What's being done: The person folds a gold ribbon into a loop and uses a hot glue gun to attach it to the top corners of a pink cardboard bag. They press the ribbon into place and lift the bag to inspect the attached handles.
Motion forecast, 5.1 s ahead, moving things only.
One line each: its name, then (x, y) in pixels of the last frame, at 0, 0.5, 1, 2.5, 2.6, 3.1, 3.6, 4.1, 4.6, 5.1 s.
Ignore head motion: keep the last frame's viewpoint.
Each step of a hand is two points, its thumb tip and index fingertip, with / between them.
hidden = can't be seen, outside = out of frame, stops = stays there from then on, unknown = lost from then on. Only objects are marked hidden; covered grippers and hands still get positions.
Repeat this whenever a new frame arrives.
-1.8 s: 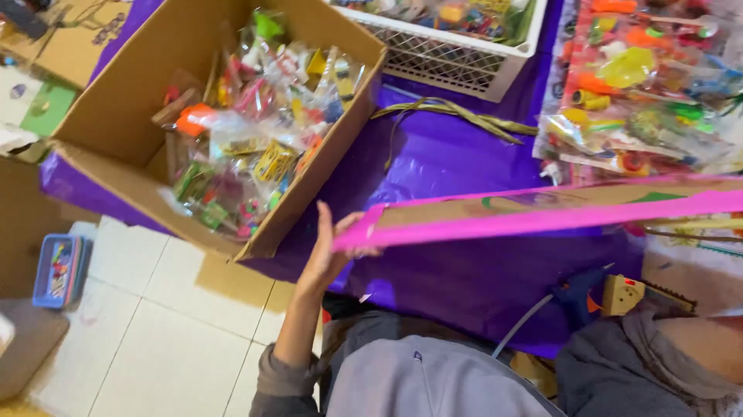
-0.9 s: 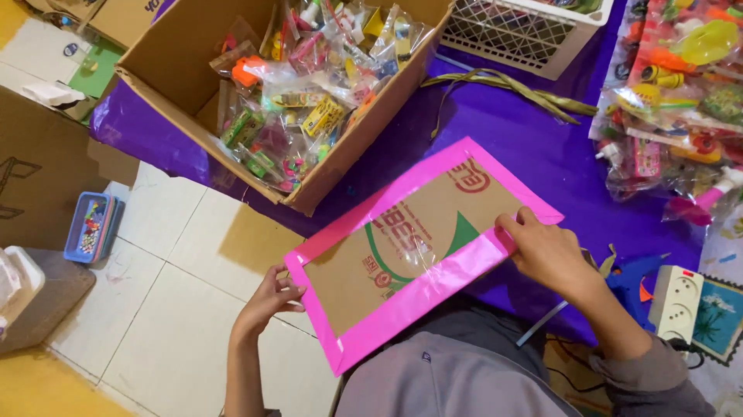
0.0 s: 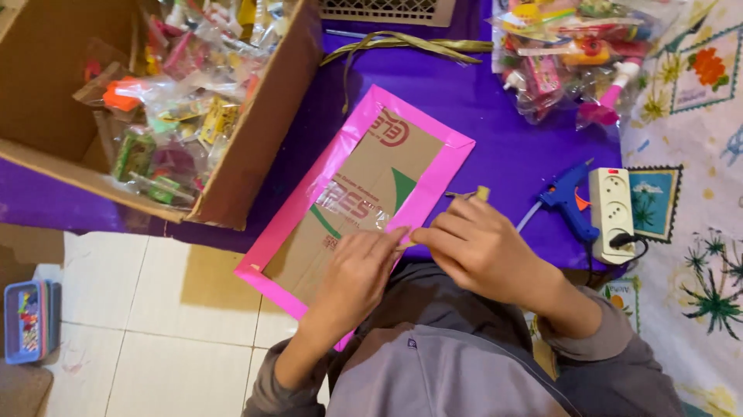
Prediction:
gold ribbon strip: (447, 214) (402, 185) (396, 162) (458, 259) (459, 266) (461, 276) (459, 282) (457, 275) (450, 269) (453, 265)
left hand: (400, 252)/(407, 231) (403, 202)/(424, 200) (416, 214)/(370, 180) (429, 234)/(441, 232) (435, 244)/(444, 239) (438, 242)/(447, 243) (434, 239)/(445, 238) (438, 238)/(443, 238) (435, 240)/(437, 237) (434, 231)/(437, 235)
right hand: (425, 236)/(413, 235) (424, 237)/(425, 216) (428, 236)/(421, 237) (437, 225)/(441, 229) (440, 229)/(445, 229) (438, 234)/(446, 229) (442, 229)/(443, 237) (443, 227)/(443, 238) (442, 229)/(440, 239) (440, 233)/(438, 228)

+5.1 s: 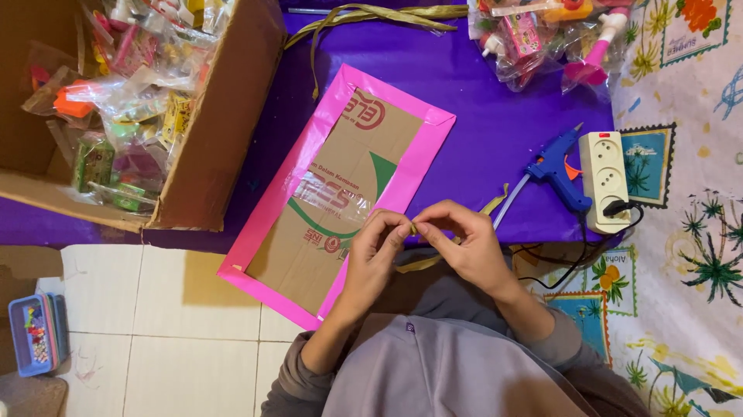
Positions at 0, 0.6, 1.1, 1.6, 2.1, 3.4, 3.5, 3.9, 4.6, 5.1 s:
gold ribbon strip: (432, 261) (429, 259) (438, 245) (427, 270) (428, 274) (428, 267) stops

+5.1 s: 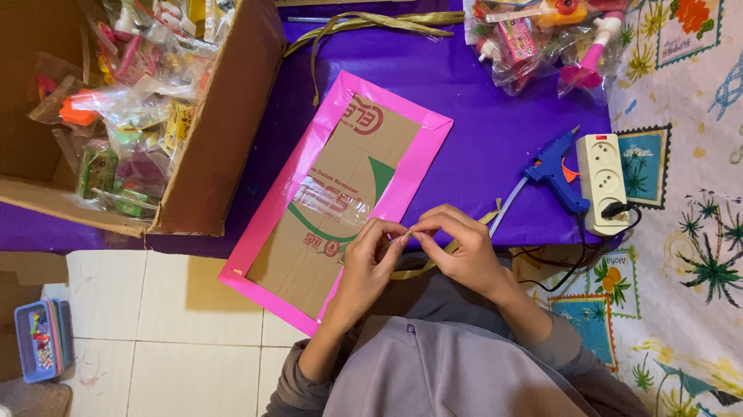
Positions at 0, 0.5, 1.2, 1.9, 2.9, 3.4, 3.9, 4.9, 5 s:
gold ribbon strip: (426, 268) (426, 268) (425, 263) (426, 260) (424, 263) (425, 266) (423, 245) stops

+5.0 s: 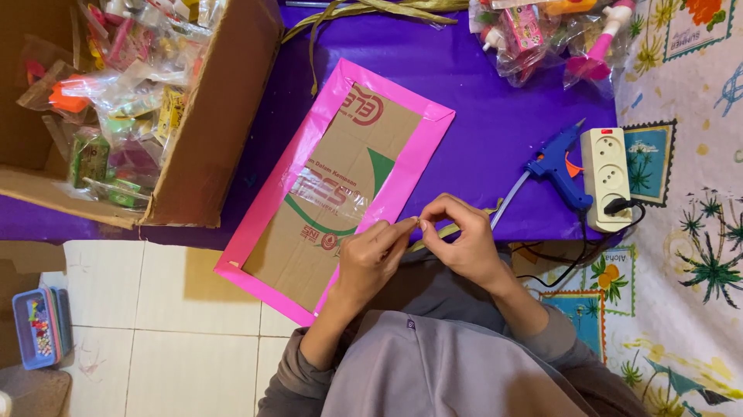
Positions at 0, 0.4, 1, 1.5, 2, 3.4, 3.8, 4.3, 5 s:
gold ribbon strip: (425, 240) (426, 245) (423, 239) (420, 237) (419, 236) (432, 255) (432, 253) (424, 256) (430, 266)
left hand: (406, 228)/(417, 224) (413, 228)/(421, 218) (408, 223)/(417, 220) (403, 223)/(415, 222) (403, 224)/(414, 220) (415, 230)/(422, 223) (406, 220)/(414, 213) (412, 236)/(412, 219) (411, 246)/(420, 243)
right hand: (420, 221)/(420, 224) (421, 222)/(422, 223) (422, 221)/(425, 224) (420, 223)/(421, 224) (417, 222)/(419, 224) (426, 214)/(430, 238) (450, 202)/(448, 228) (415, 227)/(415, 227) (423, 238)/(428, 244)

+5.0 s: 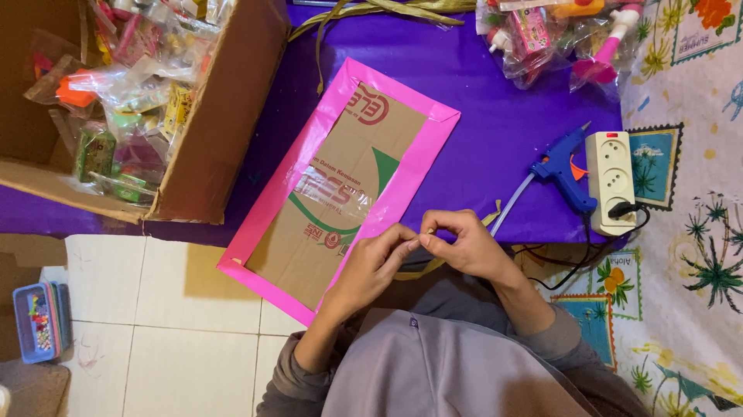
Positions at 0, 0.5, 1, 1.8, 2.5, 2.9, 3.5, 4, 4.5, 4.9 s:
gold ribbon strip: (428, 268) (432, 278) (432, 285) (333, 238) (325, 222) (328, 238) (329, 243) (313, 248) (316, 291) (349, 287)
left hand: (410, 247)/(419, 244) (418, 253)/(431, 255) (418, 254)/(433, 255) (245, 205)/(259, 199) (421, 243)/(425, 221) (398, 235)/(400, 224) (401, 238)/(408, 226) (398, 231)/(405, 230) (407, 230)/(415, 226) (416, 231)/(422, 225)
right hand: (422, 239)/(427, 246) (419, 249)/(426, 258) (428, 248)/(435, 258) (436, 244)/(425, 244) (417, 248)/(424, 258) (429, 233)/(429, 247) (423, 238)/(425, 245) (431, 229)/(437, 245) (429, 224)/(432, 242) (431, 220)/(439, 244)

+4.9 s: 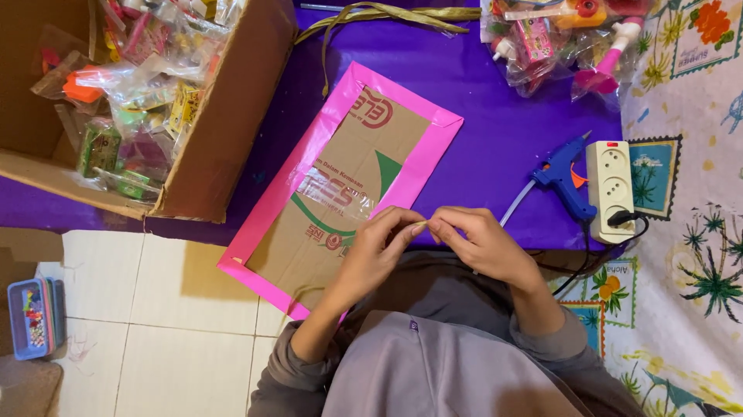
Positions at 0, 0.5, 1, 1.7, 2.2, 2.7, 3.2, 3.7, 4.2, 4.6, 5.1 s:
gold ribbon strip: (351, 284) (321, 288) (327, 283) (331, 267) (334, 275) (341, 251) (339, 259) (338, 264) (338, 267) (352, 274) (333, 283)
right hand: (435, 219)/(442, 243) (451, 209)/(445, 210) (447, 199)/(445, 207) (430, 213)/(431, 219) (426, 222)/(430, 229) (428, 219)/(424, 226) (430, 220)/(428, 215) (424, 218)/(423, 214) (429, 222)/(427, 218) (429, 226)/(424, 222) (420, 228)/(419, 221)

